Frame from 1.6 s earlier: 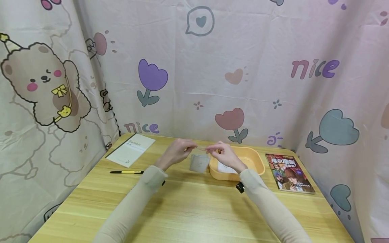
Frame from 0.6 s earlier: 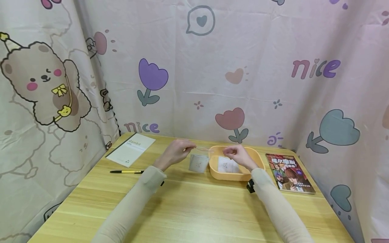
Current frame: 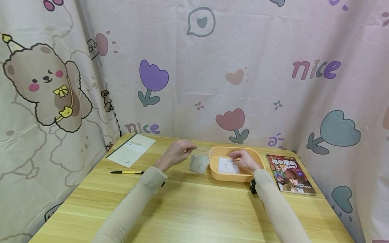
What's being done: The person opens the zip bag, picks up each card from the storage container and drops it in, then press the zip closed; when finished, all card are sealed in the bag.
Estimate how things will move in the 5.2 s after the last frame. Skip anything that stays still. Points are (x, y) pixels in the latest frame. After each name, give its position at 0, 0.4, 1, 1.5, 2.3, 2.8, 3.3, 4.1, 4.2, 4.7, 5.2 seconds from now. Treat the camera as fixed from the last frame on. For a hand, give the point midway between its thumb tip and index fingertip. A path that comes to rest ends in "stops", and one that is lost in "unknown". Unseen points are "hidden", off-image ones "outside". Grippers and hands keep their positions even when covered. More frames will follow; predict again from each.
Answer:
white card with small drawing: (228, 165) (228, 165) (228, 165) (227, 163) (227, 156) (226, 150) (222, 144) (214, 136) (214, 136) (212, 141) (208, 146)
right hand: (228, 161) (226, 164) (226, 165) (227, 162) (228, 150) (228, 143) (226, 138) (219, 132) (218, 132) (214, 136) (209, 140)

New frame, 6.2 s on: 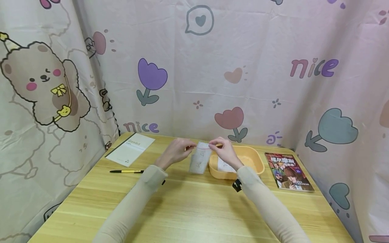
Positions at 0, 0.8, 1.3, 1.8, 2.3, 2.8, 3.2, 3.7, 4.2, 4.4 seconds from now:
white card with small drawing: (226, 165) (226, 165) (226, 165) (226, 165) (226, 165) (226, 165) (226, 165) (227, 162) (225, 160) (226, 156)
right hand: (205, 145) (204, 147) (210, 145) (218, 149) (223, 155) (224, 161) (224, 163) (224, 162) (224, 155) (226, 151)

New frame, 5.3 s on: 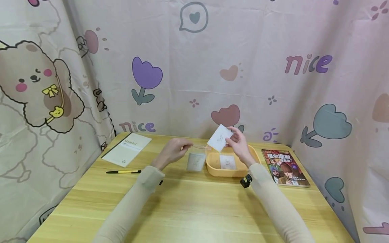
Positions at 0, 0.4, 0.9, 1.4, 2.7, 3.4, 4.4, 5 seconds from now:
white card with small drawing: (220, 138) (218, 135) (209, 134) (206, 138) (199, 154) hidden hidden hidden
right hand: (223, 134) (221, 131) (213, 130) (209, 133) (201, 146) (202, 146) (219, 150) (227, 158)

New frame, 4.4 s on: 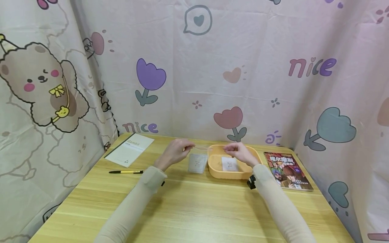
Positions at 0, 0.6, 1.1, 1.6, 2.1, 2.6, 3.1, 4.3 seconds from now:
white card with small drawing: (229, 164) (229, 164) (229, 164) (229, 164) (230, 163) (230, 162) (229, 159) (221, 139)
right hand: (221, 152) (229, 159) (230, 163) (230, 164) (230, 162) (229, 158) (229, 154) (225, 135)

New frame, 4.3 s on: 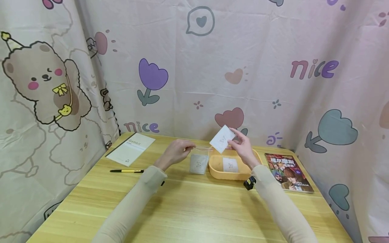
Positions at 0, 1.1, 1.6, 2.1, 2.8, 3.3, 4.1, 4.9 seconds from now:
white card with small drawing: (222, 139) (210, 138) (208, 141) (203, 151) hidden hidden hidden hidden
right hand: (226, 135) (213, 133) (209, 135) (206, 142) (206, 145) (213, 148) (224, 157) (223, 165)

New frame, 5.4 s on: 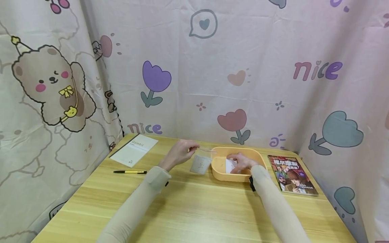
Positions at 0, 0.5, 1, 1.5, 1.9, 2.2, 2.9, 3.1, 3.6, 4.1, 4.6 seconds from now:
white card with small drawing: (232, 166) (232, 164) (231, 161) (229, 152) (226, 147) (225, 143) (221, 136) (219, 136) (217, 137) (215, 140) (208, 150)
right hand: (226, 167) (226, 165) (229, 154) (231, 147) (229, 143) (230, 138) (228, 135) (226, 134) (223, 135) (220, 137) (211, 143)

